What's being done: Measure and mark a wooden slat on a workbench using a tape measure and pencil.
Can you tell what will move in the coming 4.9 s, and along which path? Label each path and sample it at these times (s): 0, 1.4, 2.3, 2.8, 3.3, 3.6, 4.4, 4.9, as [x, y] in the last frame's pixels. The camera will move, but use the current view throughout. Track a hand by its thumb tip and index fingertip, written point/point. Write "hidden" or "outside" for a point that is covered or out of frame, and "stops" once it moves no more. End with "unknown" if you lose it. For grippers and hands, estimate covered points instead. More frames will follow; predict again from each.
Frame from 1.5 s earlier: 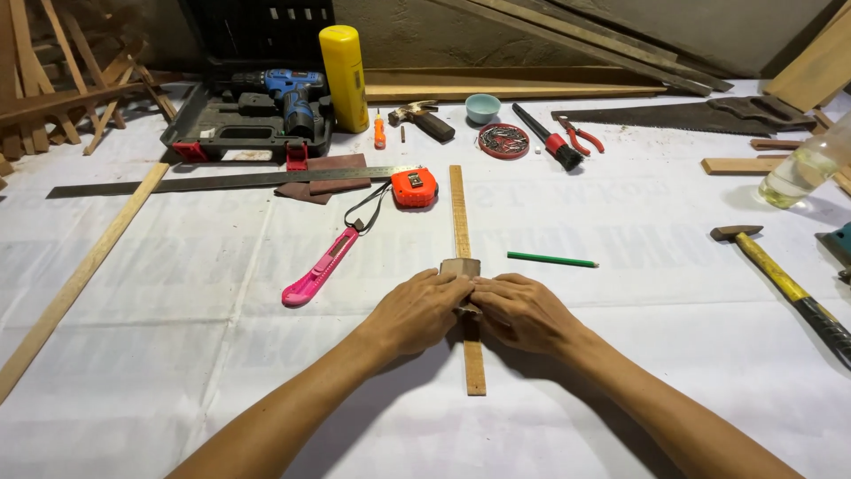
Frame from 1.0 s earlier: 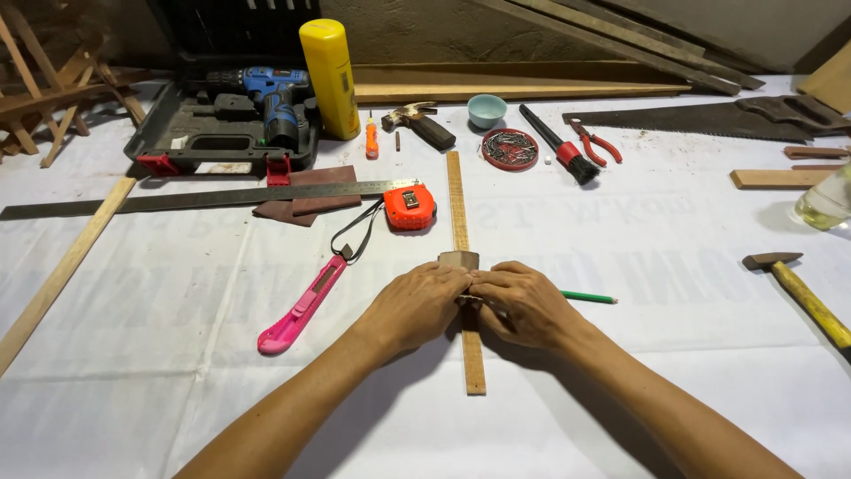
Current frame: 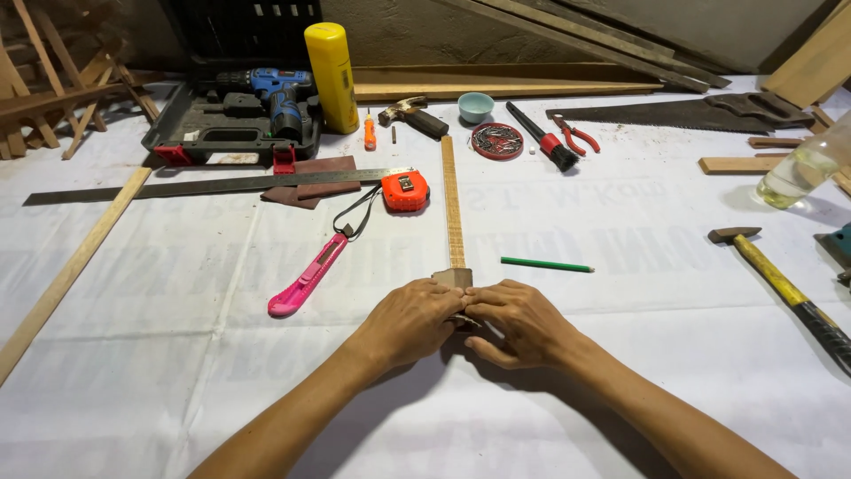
short wooden slat: [456, 247] [455, 262] [456, 261] [454, 269] [457, 262] [456, 259] [453, 269] [452, 261]
folded brown sandpaper: [453, 291] [455, 276] [449, 286] [444, 206] [452, 277] [450, 265] [436, 229] [441, 259]
left hand: [449, 321]/[458, 308] [468, 322]/[452, 272] [462, 367]/[454, 284] [475, 241]/[453, 201] [477, 340]/[459, 273] [475, 326]/[456, 262] [471, 275]/[448, 225] [471, 320]/[448, 255]
right hand: [474, 341]/[468, 313] [475, 269]/[465, 253] [480, 276]/[461, 239] [460, 291]/[472, 209] [477, 280]/[459, 232] [483, 275]/[460, 231] [463, 277]/[469, 218] [464, 271]/[460, 228]

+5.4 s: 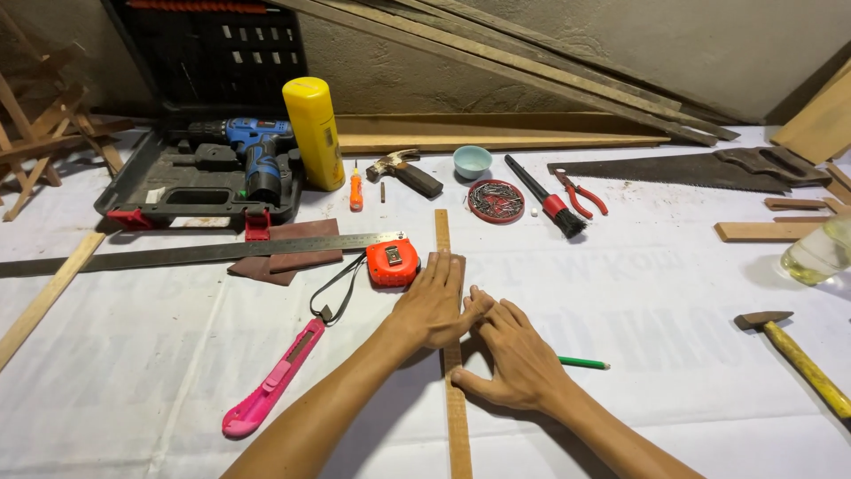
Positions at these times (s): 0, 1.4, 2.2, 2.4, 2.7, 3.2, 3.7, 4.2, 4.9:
short wooden slat: [451, 342] [453, 335] [450, 339] [452, 336] [445, 331] [451, 338] [450, 336] [485, 334] [489, 337]
folded brown sandpaper: [447, 275] [444, 272] [427, 303] [400, 311] [383, 315] stops
left hand: [493, 299]/[454, 255] [491, 290]/[451, 252] [421, 337]/[430, 325] [402, 342]/[400, 331] [454, 361]/[426, 353] [452, 358]/[441, 349] [447, 356]/[442, 335] [446, 367]/[466, 337] [442, 358]/[439, 340]
right hand: [457, 376]/[478, 328] [474, 286]/[458, 255] [461, 347]/[453, 300] [450, 367]/[447, 325] [482, 362]/[457, 316] [492, 345]/[469, 308] [476, 341]/[463, 303] [517, 330]/[509, 304] [512, 342]/[515, 324]

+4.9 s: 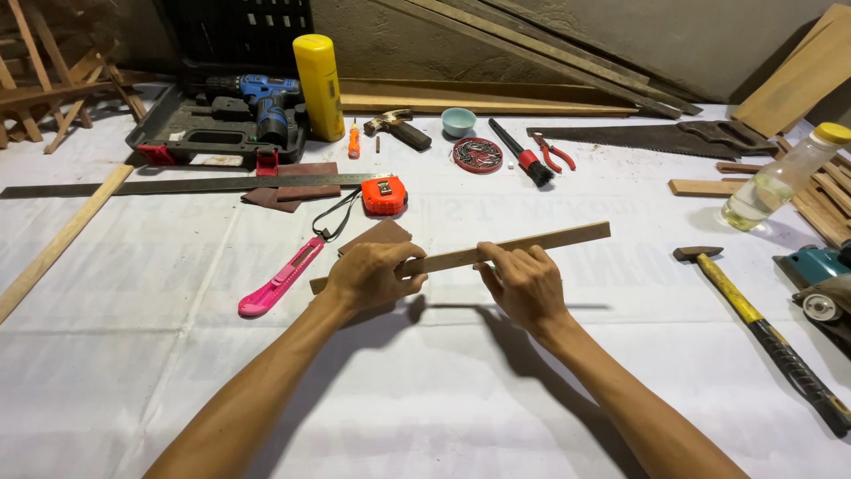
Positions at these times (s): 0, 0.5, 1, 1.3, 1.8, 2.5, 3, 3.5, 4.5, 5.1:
short wooden slat: [461, 258] [458, 249] [445, 182] [364, 165] [106, 236] outside outside outside outside outside
pale wooden slat: [40, 266] [40, 266] [40, 266] [40, 266] [40, 266] [40, 266] [53, 282] outside outside outside
left hand: [421, 276]/[419, 262] [433, 271]/[425, 259] [409, 232]/[400, 220] [343, 224]/[330, 213] [137, 286]/[141, 263] [22, 290]/[26, 276] [36, 307]/[49, 265] outside outside outside
right hand: [481, 263]/[484, 247] [477, 276]/[482, 234] [465, 235]/[455, 182] [401, 222]/[380, 163] [214, 266]/[168, 210] [97, 291]/[77, 230] [85, 307]/[109, 241] [45, 313]/[28, 258] [23, 322]/[3, 266] [57, 239]/[69, 238]

